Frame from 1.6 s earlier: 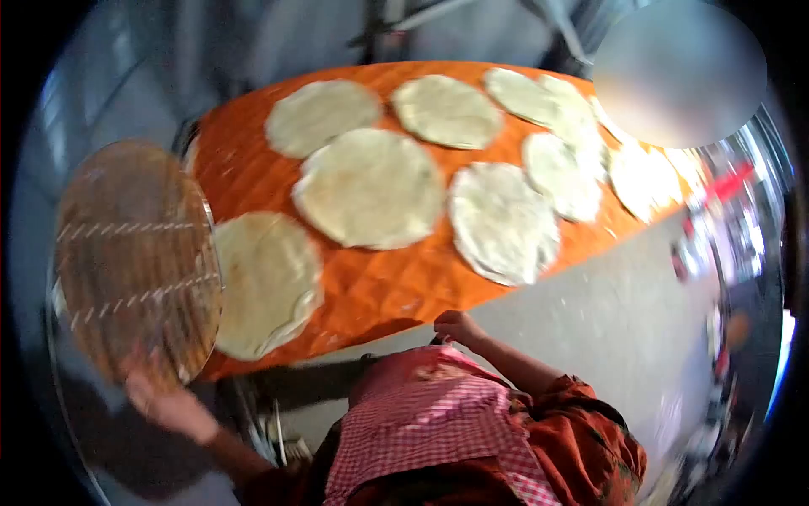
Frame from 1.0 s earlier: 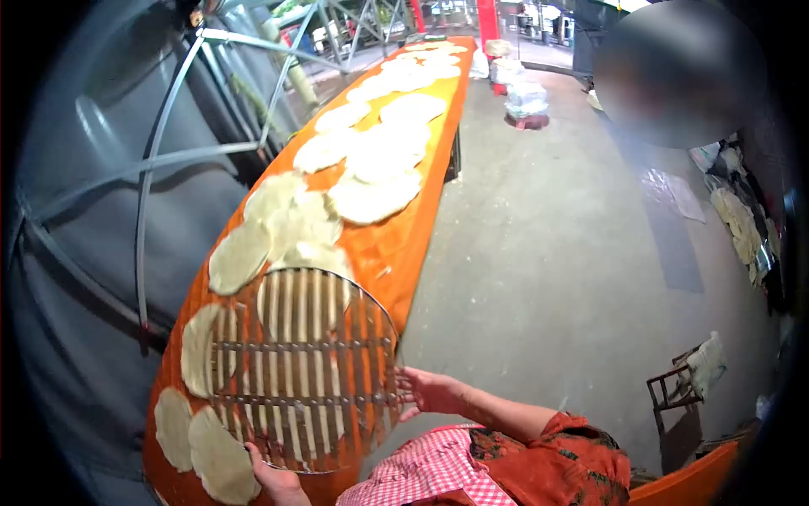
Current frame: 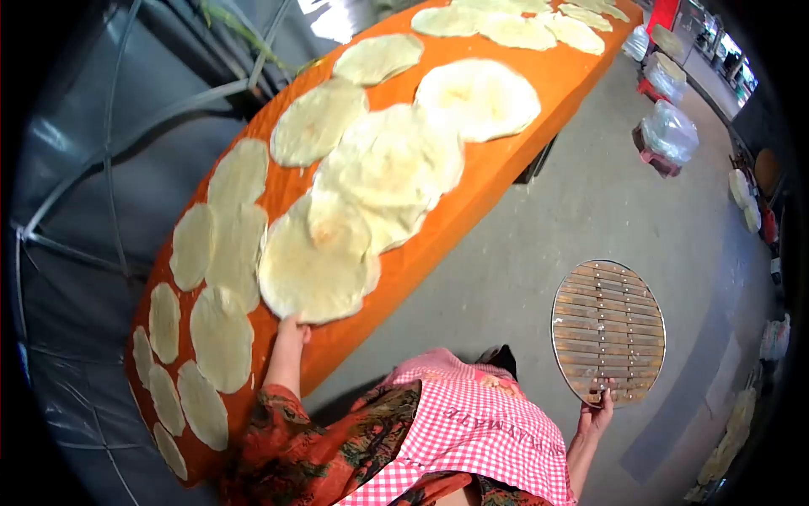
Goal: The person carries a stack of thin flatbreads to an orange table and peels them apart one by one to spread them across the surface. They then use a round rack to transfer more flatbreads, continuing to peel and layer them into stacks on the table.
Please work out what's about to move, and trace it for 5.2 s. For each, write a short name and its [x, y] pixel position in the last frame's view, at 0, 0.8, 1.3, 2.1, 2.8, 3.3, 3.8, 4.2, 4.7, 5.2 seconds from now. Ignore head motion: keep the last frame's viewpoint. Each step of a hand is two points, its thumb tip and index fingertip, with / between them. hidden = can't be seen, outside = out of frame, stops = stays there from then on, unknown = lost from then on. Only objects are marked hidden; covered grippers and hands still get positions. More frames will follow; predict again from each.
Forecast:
round slatted rack: [608, 333] [670, 155] [679, 101] [678, 53] [645, 12] outside stops
left hand: [302, 312]/[300, 311] [539, 55]/[535, 45] [619, 47]/[618, 47] [631, 16]/[631, 15] [628, 6]/[627, 6] outside [630, 4]/[629, 4] [626, 5]/[625, 5] outside outside
right hand: [608, 392]/[612, 380] [692, 172]/[689, 170] [693, 111]/[691, 110] [687, 57]/[685, 58] [655, 15]/[653, 15] [638, 1]/[636, 1] outside outside outside outside

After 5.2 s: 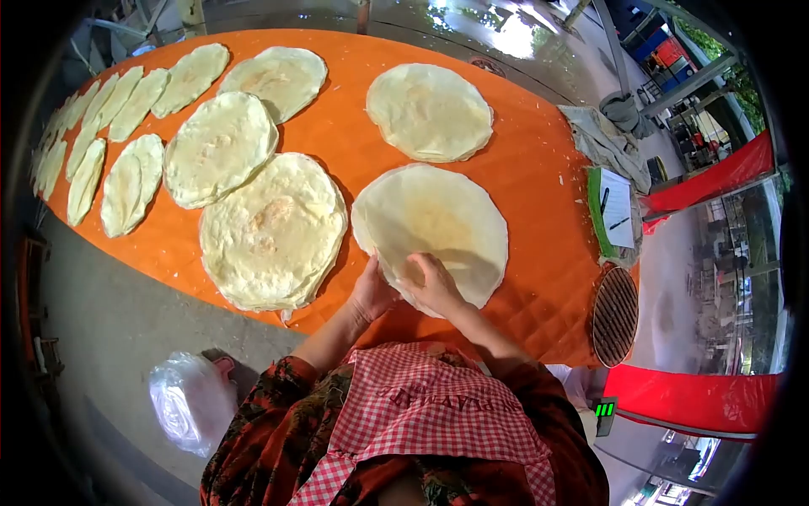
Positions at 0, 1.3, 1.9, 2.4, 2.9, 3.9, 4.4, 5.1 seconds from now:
thin flatbread stack: [430, 234] [413, 252] [433, 237] [431, 232] [430, 230] [430, 240] [469, 211] [523, 210]
thin round flatbread: hidden [454, 216] [576, 266] stops
left hand: [375, 249]/[404, 250] [379, 274]/[385, 269] [394, 263]/[391, 248] [406, 272]/[398, 249] [416, 275]/[400, 246] [399, 286]/[395, 275] [400, 238]/[408, 237] [385, 283]/[382, 278]
right hand: [403, 281]/[413, 258] [492, 223]/[489, 226] [488, 287]/[495, 261] [436, 254]/[436, 251] [430, 273]/[426, 259] [619, 153]/[632, 142] [476, 229]/[472, 225] [483, 175]/[482, 175]

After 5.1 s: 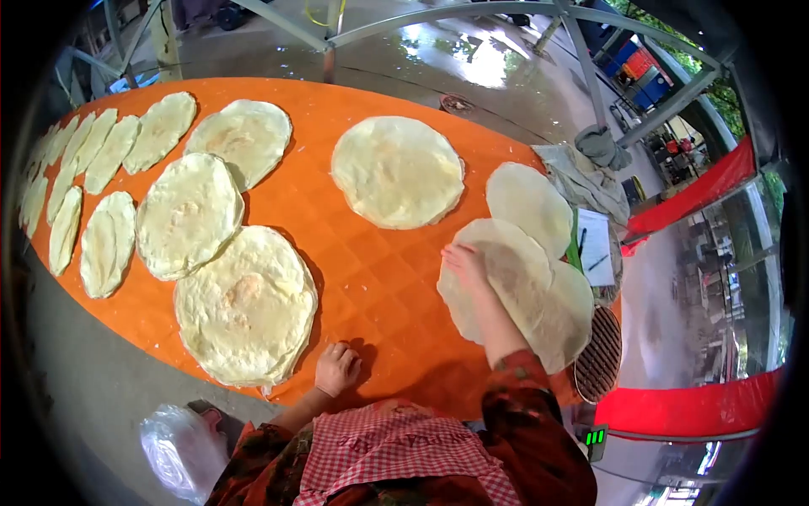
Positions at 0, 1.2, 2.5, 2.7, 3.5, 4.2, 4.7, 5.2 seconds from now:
thin flatbread stack: [397, 172] [286, 292] [284, 294] [284, 303] [275, 293] [279, 298] [278, 299] [286, 292]
thin round flatbread: hidden hidden hidden [331, 206] [466, 169] stops
left hand: [358, 362]/[355, 358] [217, 327]/[243, 315] [251, 350]/[250, 340] [247, 355]/[246, 344] [246, 349]/[242, 330] [248, 351]/[247, 337] stops
right hand: [452, 245]/[452, 243] [263, 365]/[254, 343] [268, 329]/[270, 330] [362, 185]/[358, 189] [257, 348]/[259, 332] [271, 337]/[280, 340] [266, 356]/[268, 342] [267, 338]/[265, 331]

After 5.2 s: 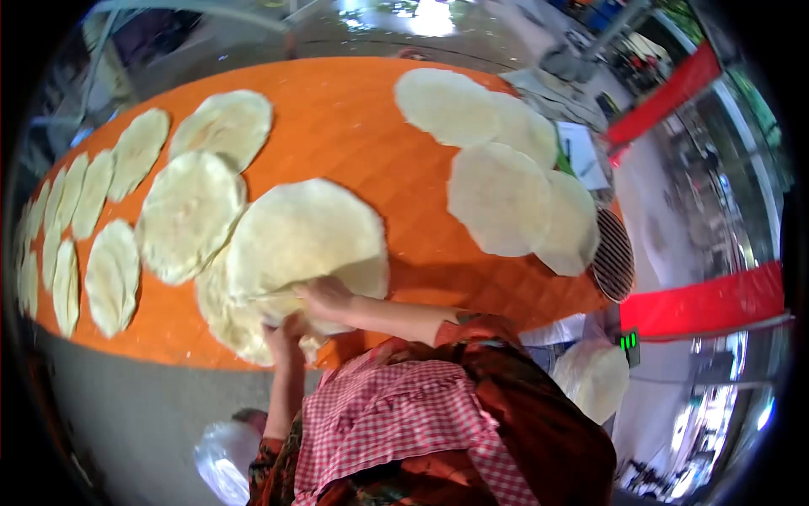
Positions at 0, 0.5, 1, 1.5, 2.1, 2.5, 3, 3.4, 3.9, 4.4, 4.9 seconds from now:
thin flatbread stack: [307, 250] [282, 291] [284, 285] [275, 280] [274, 277] [303, 221] [426, 160] [431, 177] stops
thin round flatbread: hidden [492, 233] [486, 270] stops
wrinkled flatbread stack: [227, 307] [227, 307] [227, 307] [227, 307] [227, 307] [227, 307] [227, 307] [227, 307] [239, 282] [174, 241] [176, 269]
left hand: [291, 315]/[281, 307] [224, 332]/[226, 314] [241, 310]/[243, 299] [226, 322]/[235, 314] [219, 316]/[228, 307] [236, 316]/[241, 307] [238, 354]/[239, 351] [256, 347]/[257, 344] [207, 336]/[210, 333] [148, 293]/[173, 275] [154, 294]/[182, 280]
right hand: [303, 294]/[299, 288] [554, 271]/[561, 257] [275, 332]/[276, 299] [239, 245]/[240, 246] [258, 298]/[247, 289] [262, 170]/[254, 177] [496, 157]/[495, 147] [359, 260]/[364, 262] [286, 251]/[285, 241] [149, 277]/[154, 262] [177, 301]/[182, 296]

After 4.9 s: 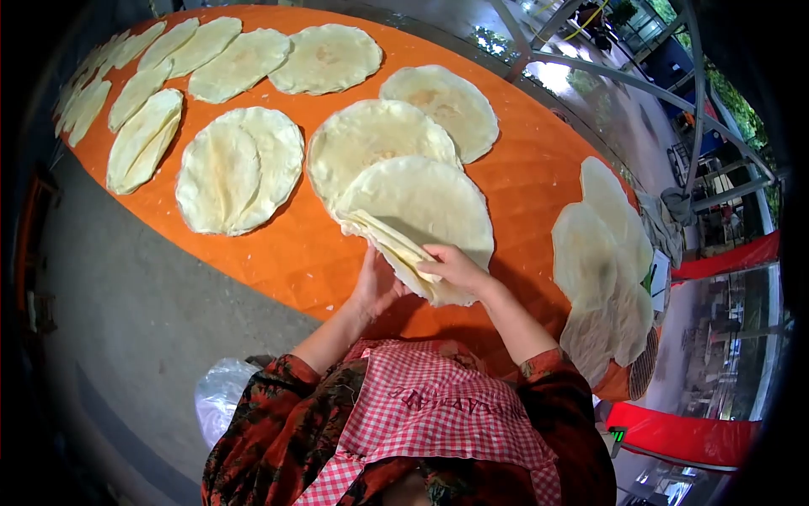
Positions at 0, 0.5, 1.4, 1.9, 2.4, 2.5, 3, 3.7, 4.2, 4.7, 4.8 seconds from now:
wrinkled flatbread stack: [416, 229] [417, 231] [417, 231] [407, 236] [414, 234] [415, 233] [413, 227] [410, 257] [421, 232] [417, 230] [414, 234]
thin round flatbread: hidden hidden hidden [505, 153] [563, 147] stops
thin round flatbread: hidden hidden hidden hidden hidden hidden hidden [416, 211] [555, 209] stops
left hand: [370, 238]/[409, 241] [389, 251]/[408, 252] [396, 253]/[402, 254] [371, 270]/[377, 265] [373, 265]/[387, 254] [380, 262]/[393, 252] [381, 254]/[386, 245] [384, 272]/[378, 258] [367, 263]/[384, 252] [387, 258]/[382, 248] [387, 261]/[382, 249]
right hand: [418, 266]/[412, 260] [418, 262]/[414, 261] [411, 249]/[412, 243] [561, 126]/[556, 120] [531, 203]/[532, 201] [471, 228]/[470, 214] [412, 254]/[409, 249] [456, 209]/[452, 212] [589, 220]/[591, 215] [407, 277]/[410, 263] [417, 266]/[416, 264]

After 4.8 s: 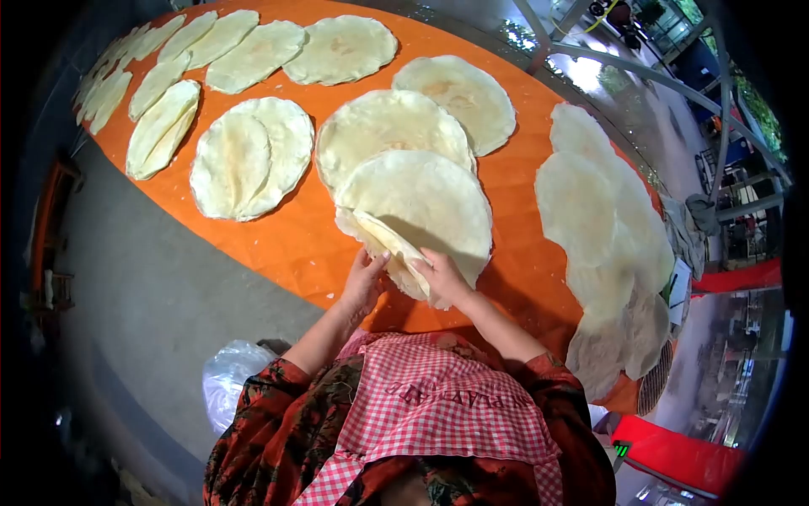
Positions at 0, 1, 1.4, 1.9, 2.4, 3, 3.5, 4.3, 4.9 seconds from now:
wrinkled flatbread stack: [413, 226] [337, 247] [360, 243] [479, 232] [526, 238] [521, 232] stops
thin round flatbread: hidden [529, 300] [541, 325] [532, 343] stops
round flatbread stack: [392, 137] [392, 137] [392, 137] [392, 137] [392, 137] [401, 163] [346, 88] [324, 181] [318, 190]
left hand: [384, 253]/[382, 241] [274, 253]/[280, 241] [312, 241]/[318, 230] [531, 213]/[527, 185] [366, 280]/[365, 276] [270, 226]/[273, 224] [240, 142]/[263, 147] [243, 160]/[276, 167] [251, 192]/[254, 187]
right hand: [414, 260]/[415, 258] [578, 335]/[575, 332] [587, 365]/[591, 358] [513, 272]/[514, 259] [573, 277]/[580, 271] [438, 188]/[442, 191] [285, 74]/[278, 65] [255, 185]/[271, 175] [357, 154]/[363, 153]

